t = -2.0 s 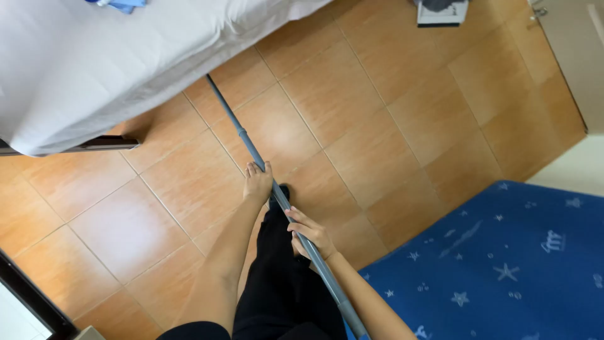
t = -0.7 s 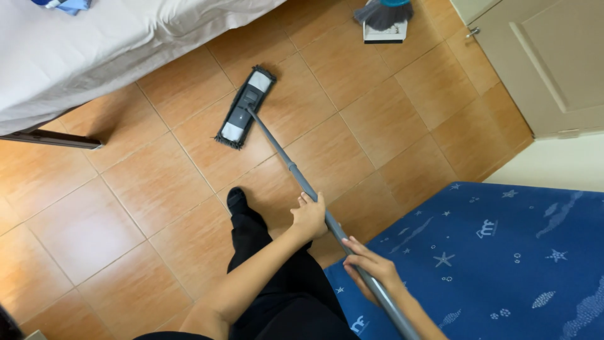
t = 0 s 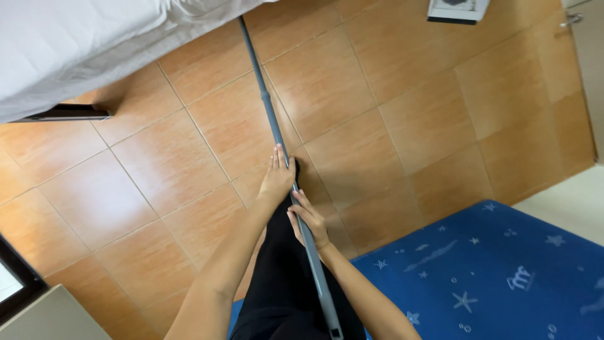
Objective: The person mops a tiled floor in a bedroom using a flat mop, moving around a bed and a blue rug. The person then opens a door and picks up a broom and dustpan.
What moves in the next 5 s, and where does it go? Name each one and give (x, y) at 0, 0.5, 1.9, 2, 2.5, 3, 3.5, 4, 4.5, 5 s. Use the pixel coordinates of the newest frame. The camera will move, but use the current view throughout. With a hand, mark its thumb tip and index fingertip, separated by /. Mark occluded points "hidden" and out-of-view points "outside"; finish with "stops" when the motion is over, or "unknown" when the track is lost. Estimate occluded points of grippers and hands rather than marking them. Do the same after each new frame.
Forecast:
flat mop with gray handle: (266, 97) (271, 39) (399, 45) (401, 17) (444, 5) (542, 166) (415, 155) (244, 140) (322, 149) (440, 179)
left hand: (289, 169)/(288, 154) (298, 117)/(299, 101) (403, 120)/(400, 109) (405, 96)/(401, 85) (455, 87)/(446, 69) outside/(597, 177) (472, 150)/(459, 151) (307, 127)/(298, 127) (404, 98)/(384, 103) (528, 120)/(496, 122)
right hand: (290, 211)/(292, 208) (302, 150)/(307, 142) (443, 149)/(446, 148) (450, 119)/(451, 117) (517, 106)/(519, 103) outside (572, 181)/(572, 179) (351, 150)/(348, 147) (480, 110)/(479, 109) outside

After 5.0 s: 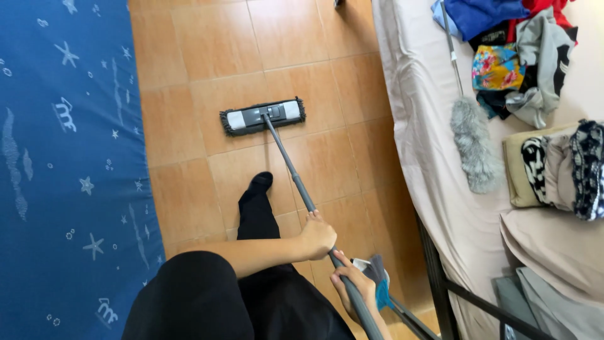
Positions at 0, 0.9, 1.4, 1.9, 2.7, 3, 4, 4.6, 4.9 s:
flat mop with gray handle: (296, 178) (256, 35) (266, 46) (293, 136) (273, 5) outside (266, 84) (238, 91) (205, 52)
left hand: (321, 248)/(320, 231) (280, 95)/(277, 90) (299, 110)/(300, 97) (318, 184)/(318, 180) (299, 71)/(301, 64) (293, 39)/(294, 34) (314, 127)/(308, 124) (283, 129)/(279, 124) (264, 98)/(256, 91)
right hand: (334, 278)/(336, 275) (277, 98)/(279, 96) (303, 116)/(306, 115) (327, 210)/(328, 207) (305, 45)/(306, 48) (294, 3)/(296, 9) (324, 135)/(328, 131) (287, 144)/(289, 140) (258, 103)/(258, 101)

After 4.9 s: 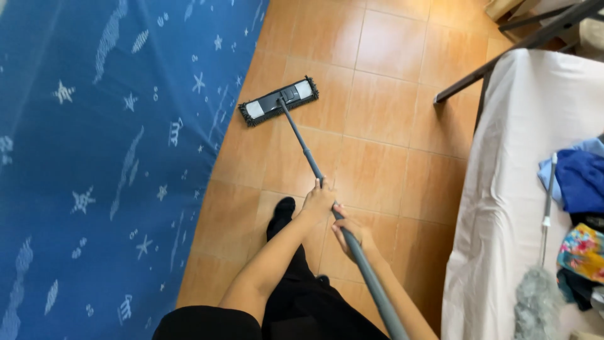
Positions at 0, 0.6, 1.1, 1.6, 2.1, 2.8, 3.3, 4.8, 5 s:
flat mop with gray handle: (307, 151) (277, 68) (288, 110) (295, 248) (281, 233) (268, 190) (249, 308) (264, 226) (258, 252)
left hand: (337, 201)/(333, 191) (290, 125)/(291, 120) (312, 160)/(307, 152) (322, 288)/(322, 277) (306, 272)/(313, 263) (281, 229)/(285, 224) (263, 335)/(270, 328) (263, 257)/(267, 251) (258, 286)/(260, 279)
right hand: (334, 226)/(335, 224) (280, 131)/(282, 130) (298, 175)/(302, 174) outside (287, 322)/(290, 321) (257, 268)/(260, 268) outside (230, 305)/(232, 306) outside

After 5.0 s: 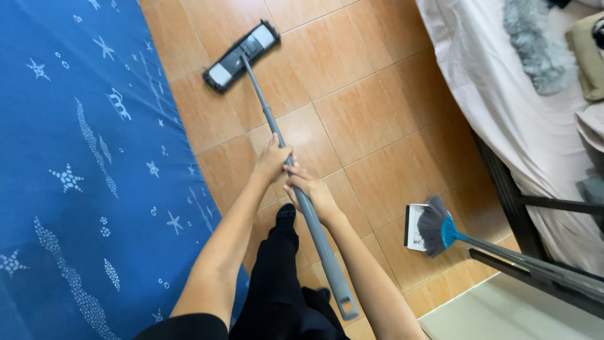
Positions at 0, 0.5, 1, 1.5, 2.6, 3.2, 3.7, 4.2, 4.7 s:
flat mop with gray handle: (267, 110) (340, 247) (367, 298) (351, 220) outside outside (364, 25) (314, 126) (404, 122)
left hand: (293, 160)/(291, 153) (368, 280)/(364, 271) (389, 339)/(385, 328) (361, 258)/(358, 252) (363, 63)/(361, 57) (364, 26)/(362, 25) (343, 108)/(348, 107) (255, 160)/(263, 163) (342, 139)/(347, 141)
right hand: (287, 188)/(289, 187) outside outside (377, 320)/(378, 319) (379, 49)/(379, 48) (368, 10)/(368, 13) (329, 76)/(329, 80) (222, 115)/(227, 121) (342, 101)/(344, 105)

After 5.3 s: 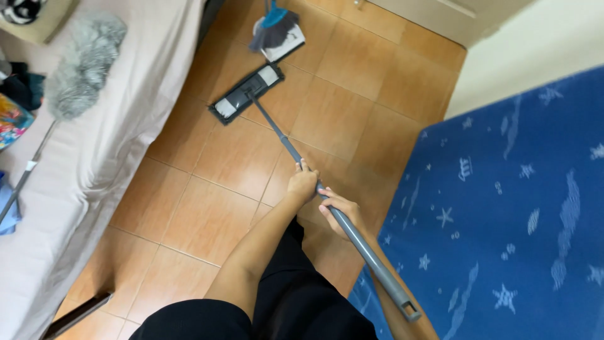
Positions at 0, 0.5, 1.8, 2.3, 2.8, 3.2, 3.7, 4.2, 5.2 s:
flat mop with gray handle: (284, 140) (339, 256) (292, 162) (260, 293) outside (267, 339) (300, 280) (316, 204) (350, 242)
left hand: (318, 181)/(315, 175) (364, 306)/(363, 295) (292, 213)/(294, 204) (269, 325)/(275, 317) outside outside (308, 324)/(308, 312) (297, 252)/(301, 246) (332, 293)/(338, 283)
right hand: (322, 206)/(322, 203) outside (268, 238)/(272, 237) outside outside outside outside (280, 283)/(281, 284) (315, 337)/(326, 339)

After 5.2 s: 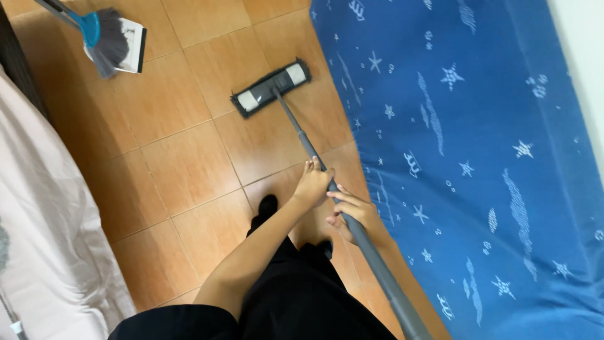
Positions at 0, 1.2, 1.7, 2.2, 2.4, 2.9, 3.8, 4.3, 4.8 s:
flat mop with gray handle: (302, 135) (331, 72) outside (318, 5) (347, 42) (335, 14) outside outside outside
left hand: (330, 186)/(329, 175) (343, 127)/(343, 120) (326, 1)/outside (339, 65)/(334, 58) (373, 99)/(370, 88) (357, 81)/(353, 70) outside outside outside
right hand: (326, 218)/(337, 213) (361, 136)/(364, 138) outside (353, 58)/(363, 55) (392, 102)/(401, 99) (370, 63)/(378, 64) outside outside outside

